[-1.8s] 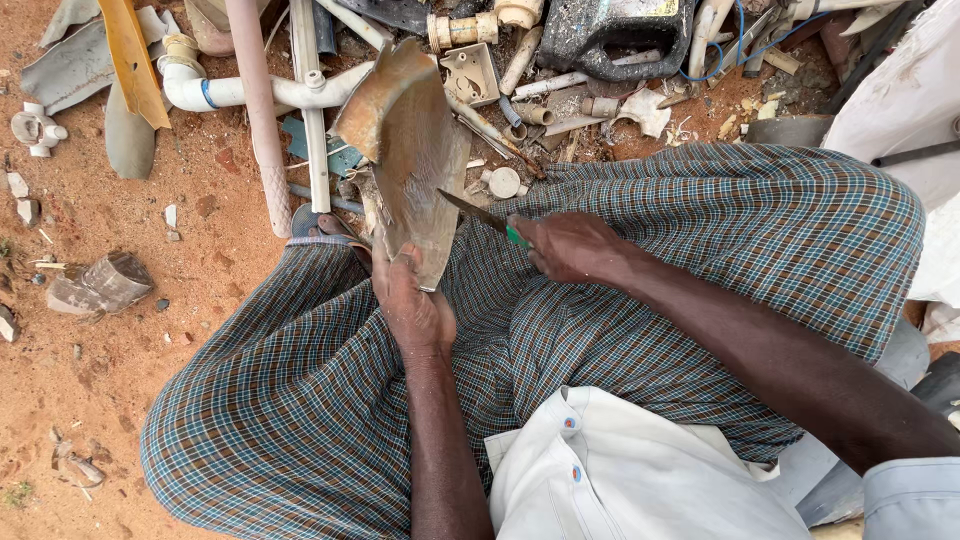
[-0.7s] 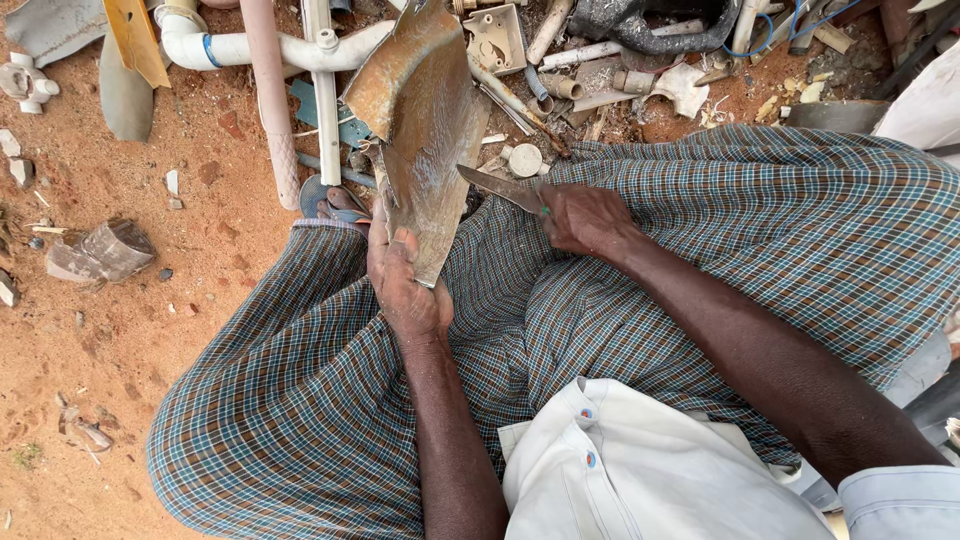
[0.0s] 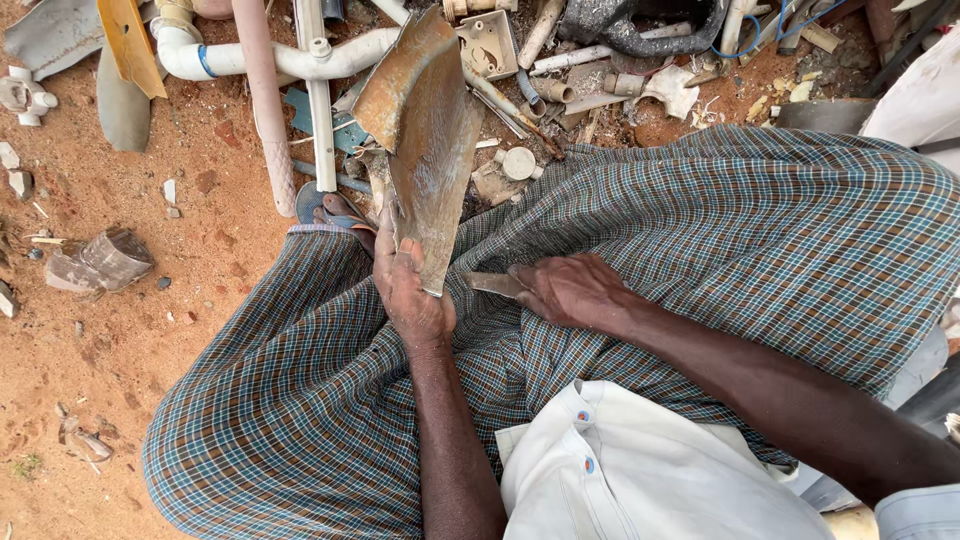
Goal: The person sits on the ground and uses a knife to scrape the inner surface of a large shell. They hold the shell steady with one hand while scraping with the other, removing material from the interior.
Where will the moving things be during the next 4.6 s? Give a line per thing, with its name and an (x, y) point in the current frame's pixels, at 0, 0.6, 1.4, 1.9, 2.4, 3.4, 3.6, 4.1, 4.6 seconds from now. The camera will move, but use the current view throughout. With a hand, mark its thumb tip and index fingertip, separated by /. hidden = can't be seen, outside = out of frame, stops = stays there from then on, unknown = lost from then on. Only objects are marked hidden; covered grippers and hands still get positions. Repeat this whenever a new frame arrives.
curved rust-stained shell piece: (425, 138) (415, 137) (409, 136) (408, 145) (406, 141) (404, 131) (398, 134) stops
knife with green handle: (513, 287) (508, 257) (502, 227) (504, 231) (505, 229) (486, 249) (484, 242) (486, 239) (499, 238)
left hand: (409, 248)/(391, 197) (370, 244)/(365, 206) (363, 243)/(359, 205) (368, 248)/(354, 204) (366, 238)/(356, 199) (353, 227)/(356, 194) (355, 234)/(353, 198) (355, 236)/(353, 199) (366, 232)/(355, 198)
right hand: (531, 286)/(529, 263) (535, 278)/(514, 259) (519, 244)/(525, 243) (510, 246)/(512, 244) (510, 252)/(512, 251) (493, 260)/(499, 261) (499, 258)/(504, 254) (497, 253)/(502, 254) (499, 248)/(504, 251)

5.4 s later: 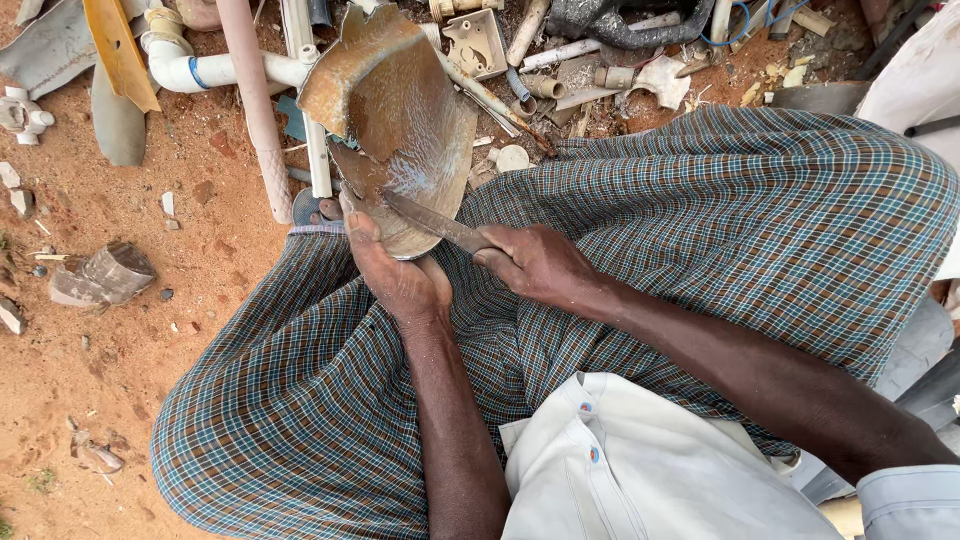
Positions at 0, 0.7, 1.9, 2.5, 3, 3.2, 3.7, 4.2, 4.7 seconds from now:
knife with green handle: (470, 240) (494, 230) (466, 232) (472, 225) (478, 239) (492, 234) (495, 251) (491, 257) (480, 249)
left hand: (355, 224)/(352, 192) (358, 223)/(362, 191) (362, 226)/(359, 194) (366, 228)/(366, 195) (371, 229)/(363, 195) (380, 229)/(371, 194) (381, 240)/(375, 201) (370, 247)/(376, 214) (372, 246)/(374, 210)
right hand: (482, 256)/(482, 249) (494, 242)/(498, 250) (474, 252)/(480, 246) (481, 240)/(482, 237) (480, 241)/(482, 249) (483, 236)/(478, 229) (492, 242)/(491, 235) (483, 246)/(482, 254) (476, 239)/(480, 231)

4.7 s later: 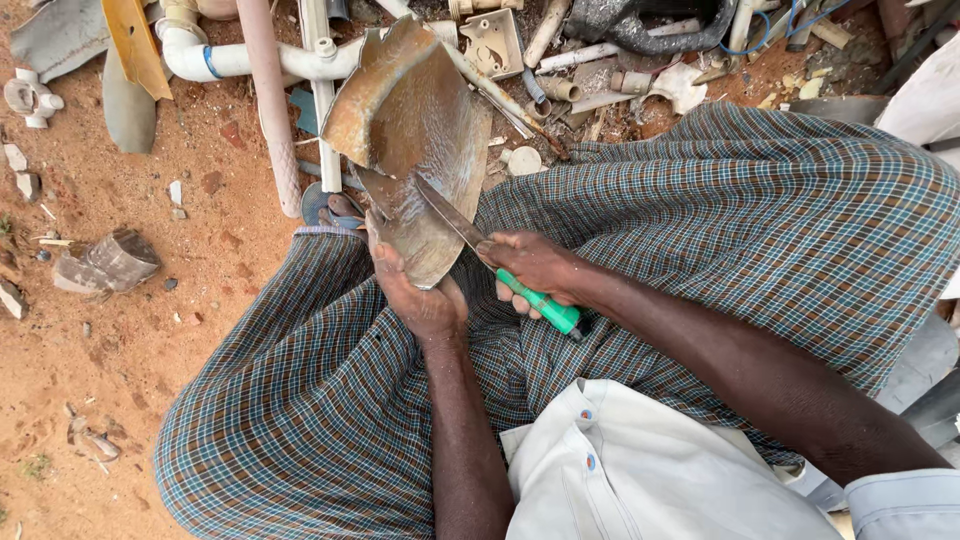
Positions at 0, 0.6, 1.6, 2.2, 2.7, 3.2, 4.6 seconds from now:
knife with green handle: (487, 253) (503, 239) (481, 239) (463, 250) (474, 248) (472, 251) (472, 262)
left hand: (379, 250)/(381, 211) (382, 244)/(382, 208) (375, 244)/(372, 203) (370, 247)/(371, 205) (372, 247)/(374, 204) (370, 248)/(372, 208) (359, 243)/(362, 202)
right hand: (484, 244)/(487, 234) (494, 235)/(494, 249) (486, 250)/(483, 249) (472, 264)/(476, 262) (478, 265)/(487, 265) (475, 267)/(483, 270) (482, 279)/(490, 277)

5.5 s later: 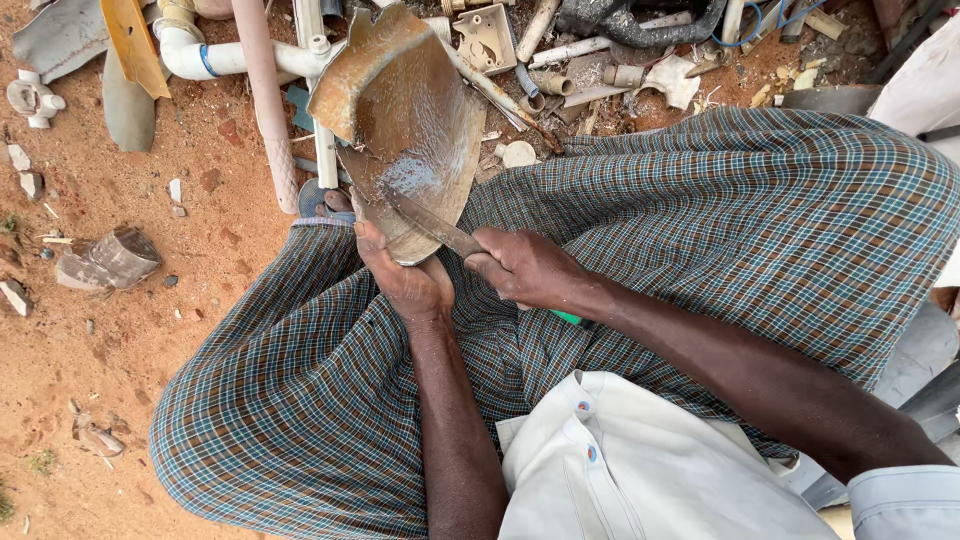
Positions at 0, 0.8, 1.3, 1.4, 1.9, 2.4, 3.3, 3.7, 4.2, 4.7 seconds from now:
knife with green handle: (465, 245) (485, 240) (488, 242) (467, 244) (465, 240) (463, 245) (479, 246) (495, 230) stops
left hand: (358, 231)/(366, 192) (362, 229)/(369, 198) (364, 230)/(368, 194) (363, 225)/(368, 192) (368, 233)/(370, 192) (368, 229)/(379, 192) (373, 230)/(377, 197) (377, 232)/(378, 197) (375, 238)/(376, 205) (381, 235)/(384, 201)
right hand: (474, 257)/(485, 259) (484, 252)/(496, 257) (483, 250)/(486, 254) (474, 259)/(484, 266) (468, 254)/(476, 256) (472, 260)/(482, 261) (480, 254)/(486, 258) (484, 234)/(490, 243) (482, 233)/(489, 244) (484, 242)/(488, 250)

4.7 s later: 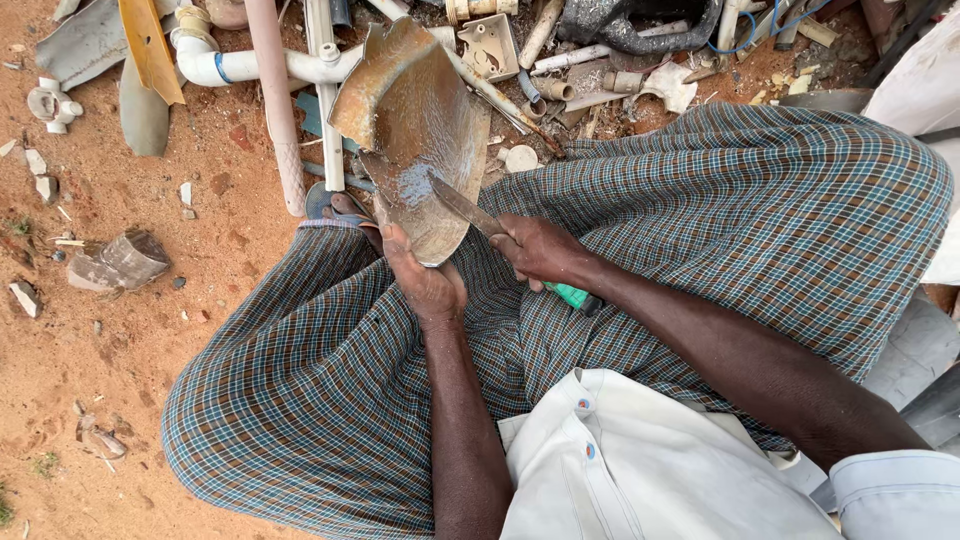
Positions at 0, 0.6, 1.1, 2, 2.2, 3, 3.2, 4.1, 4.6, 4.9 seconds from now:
knife with green handle: (497, 231) (476, 246) (463, 249) (461, 251) (489, 243) (479, 262) (495, 245) (489, 241) (482, 244) (468, 251)
left hand: (386, 234)/(389, 202) (368, 238)/(387, 197) (370, 236)/(381, 196) (369, 236)/(379, 201) (368, 241)/(373, 206) (357, 235)/(364, 197) (366, 236)/(366, 200) (360, 234)/(368, 197) (354, 238)/(367, 200) (350, 238)/(362, 197)
right hand: (487, 242)/(491, 250) (477, 255)/(481, 259) (472, 256)/(471, 253) (473, 263)/(478, 264) (487, 255)/(496, 259) (489, 278)/(491, 282) (492, 260)/(494, 267) (485, 259)/(490, 263) (478, 259)/(486, 263) (475, 266)/(483, 269)

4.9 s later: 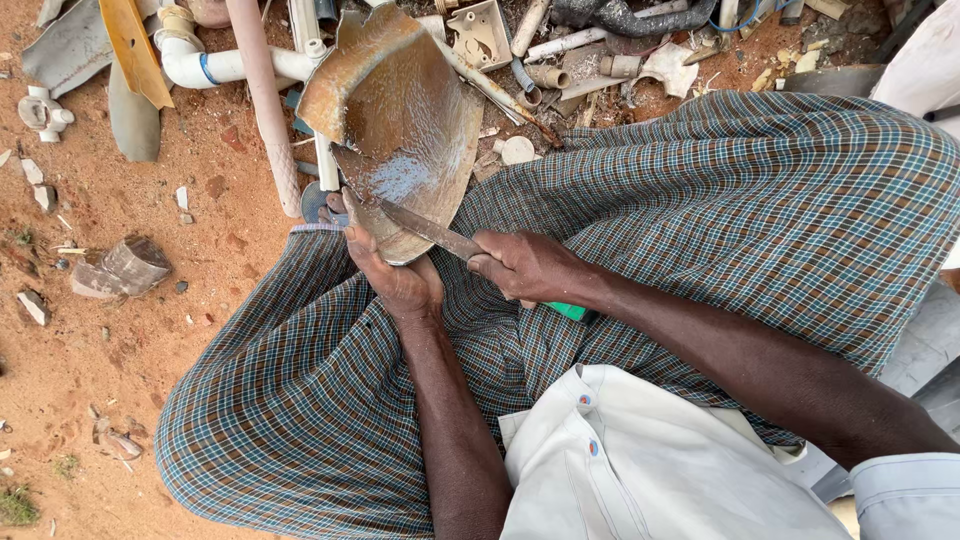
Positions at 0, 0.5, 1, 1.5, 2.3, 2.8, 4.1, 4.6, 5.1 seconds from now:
knife with green handle: (466, 251) (474, 246) (470, 248) (472, 262) (457, 258) (459, 236) (443, 238) (463, 213) (447, 237)
left hand: (346, 240)/(358, 198) (352, 240)/(366, 199) (353, 234)/(368, 193) (355, 232)/(358, 195) (330, 242)/(343, 200) (329, 239)/(344, 198) (318, 247)/(336, 202) (340, 224)/(344, 188) (349, 229)/(359, 196)
right hand: (473, 266)/(482, 269) (471, 258)/(480, 262) (471, 264)/(479, 269) (478, 274)/(492, 272) (472, 266)/(490, 258) (473, 252)/(490, 245) (452, 251)/(456, 244) (469, 228)/(481, 230) (447, 253)/(460, 252)

